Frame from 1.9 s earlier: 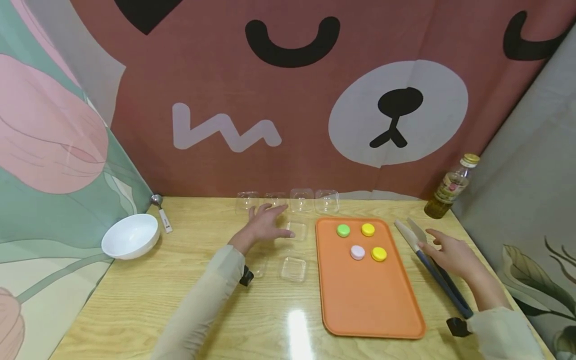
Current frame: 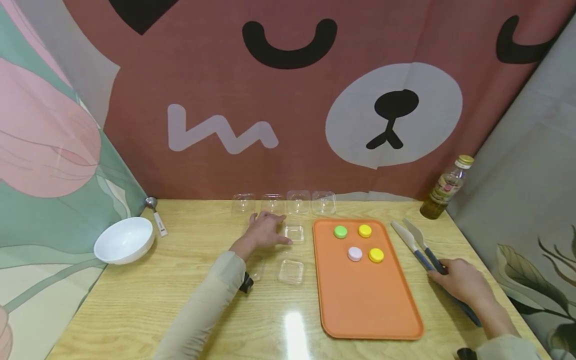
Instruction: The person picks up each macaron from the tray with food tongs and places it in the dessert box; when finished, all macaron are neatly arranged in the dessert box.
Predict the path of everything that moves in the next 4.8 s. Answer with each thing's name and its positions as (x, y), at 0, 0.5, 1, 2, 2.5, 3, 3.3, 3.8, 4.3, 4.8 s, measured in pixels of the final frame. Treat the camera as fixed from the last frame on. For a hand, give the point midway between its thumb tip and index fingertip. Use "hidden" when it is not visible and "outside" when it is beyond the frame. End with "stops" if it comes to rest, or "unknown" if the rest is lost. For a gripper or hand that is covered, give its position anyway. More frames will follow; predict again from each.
food tongs with dark blue handles: (432, 264) (434, 257) (436, 252) (416, 255) (408, 255) (404, 256) (404, 257) (405, 257) (404, 253) (397, 245)
yellow macaron: (365, 230) (365, 230) (365, 230) (365, 230) (365, 230) (365, 230) (365, 230) (365, 231) (364, 228) (355, 220)
right hand: (436, 267) (444, 262) (449, 260) (430, 263) (422, 264) (418, 267) (418, 267) (419, 267) (418, 263) (411, 255)

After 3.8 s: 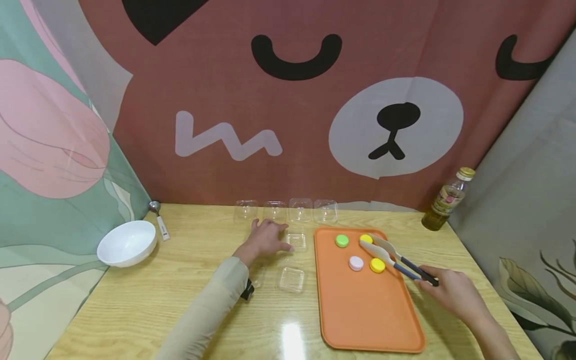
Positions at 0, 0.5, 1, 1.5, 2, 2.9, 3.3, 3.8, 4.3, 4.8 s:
food tongs with dark blue handles: (406, 266) (405, 262) (398, 254) (379, 249) (364, 246) (337, 249) (335, 250) (335, 250) (336, 251) (340, 248)
yellow macaron: (366, 239) (366, 236) (357, 228) (338, 226) (324, 225) (298, 233) (297, 236) stops
right hand: (420, 277) (420, 273) (412, 264) (394, 257) (378, 254) (350, 256) (349, 255) (348, 255) (347, 257) (353, 258)

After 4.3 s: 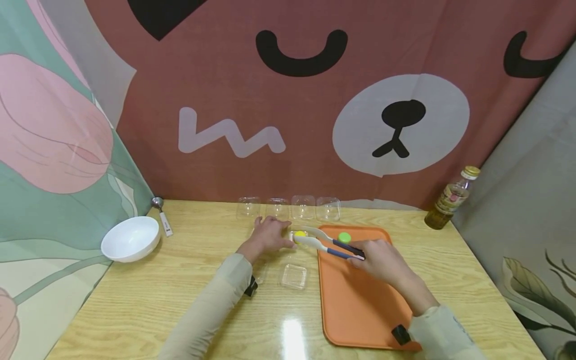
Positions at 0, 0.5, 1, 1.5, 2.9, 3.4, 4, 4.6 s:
food tongs with dark blue handles: (338, 249) (343, 246) (364, 242) (380, 246) (385, 259) stops
left hand: (297, 234) (297, 234) (297, 234) (288, 227) (257, 231) stops
right hand: (350, 255) (356, 256) (377, 252) (393, 254) (401, 266) stops

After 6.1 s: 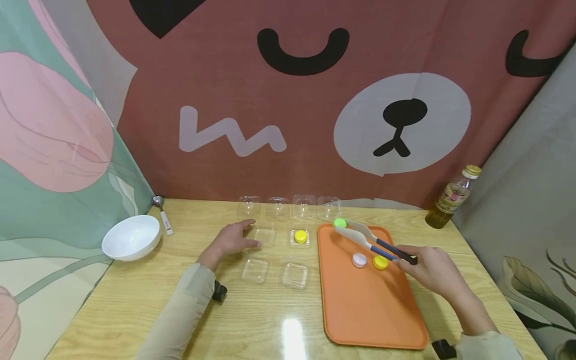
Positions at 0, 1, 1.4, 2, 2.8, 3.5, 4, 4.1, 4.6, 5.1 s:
food tongs with dark blue handles: (381, 247) (347, 238) (329, 235) (306, 236) (304, 236) (304, 236) (314, 234) (319, 233) (350, 238) (386, 252)
green macaron: (339, 224) (306, 219) (288, 220) (266, 227) (265, 231) stops
left hand: (260, 232) (261, 231) (262, 231) (261, 232) (262, 231) (262, 231) (261, 230) (261, 230) (252, 229) (247, 248)
right hand: (396, 255) (361, 244) (341, 240) (317, 241) (313, 241) (313, 242) (325, 237) (331, 236) (364, 243) (400, 260)

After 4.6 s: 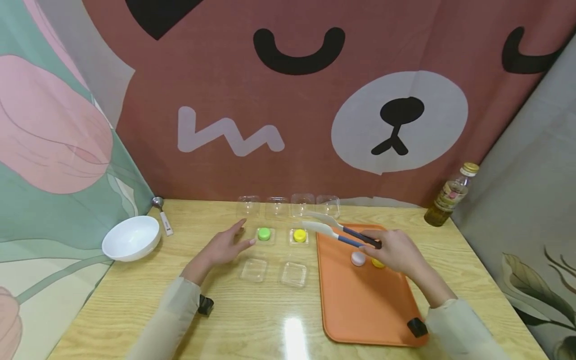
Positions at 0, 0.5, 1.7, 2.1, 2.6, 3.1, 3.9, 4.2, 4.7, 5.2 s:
food tongs with dark blue handles: (348, 237) (384, 250) (400, 279) (401, 279) (400, 279) (400, 276) (391, 260) (381, 252) (358, 247) (332, 248)
pale pink macaron: (358, 258) (358, 258) (358, 258) (358, 258) (358, 256) (358, 254) (348, 238) (338, 232) (314, 229) (287, 234)
left hand: (251, 229) (246, 247) (252, 263) stops
right hand: (362, 242) (398, 258) (416, 289) (417, 290) (416, 289) (417, 286) (408, 268) (398, 261) (375, 254) (347, 254)

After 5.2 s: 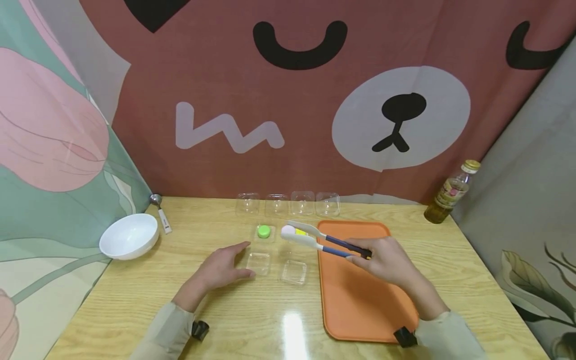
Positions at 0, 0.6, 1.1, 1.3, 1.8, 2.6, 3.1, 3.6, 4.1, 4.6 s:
food tongs with dark blue handles: (333, 246) (316, 252) (306, 258) (304, 260) (302, 262) (302, 266) (302, 264) (325, 254) (362, 248) (399, 258)
pale pink macaron: (288, 232) (272, 244) (262, 253) (261, 255) (259, 258) stops
left hand: (254, 258) (255, 258) (256, 258) (256, 257) (256, 257) (257, 259) (257, 259) (255, 256) (259, 248) (276, 255)
right hand: (348, 252) (330, 257) (318, 262) (316, 264) (313, 268) (313, 269) (315, 269) (339, 259) (377, 255) (414, 266)

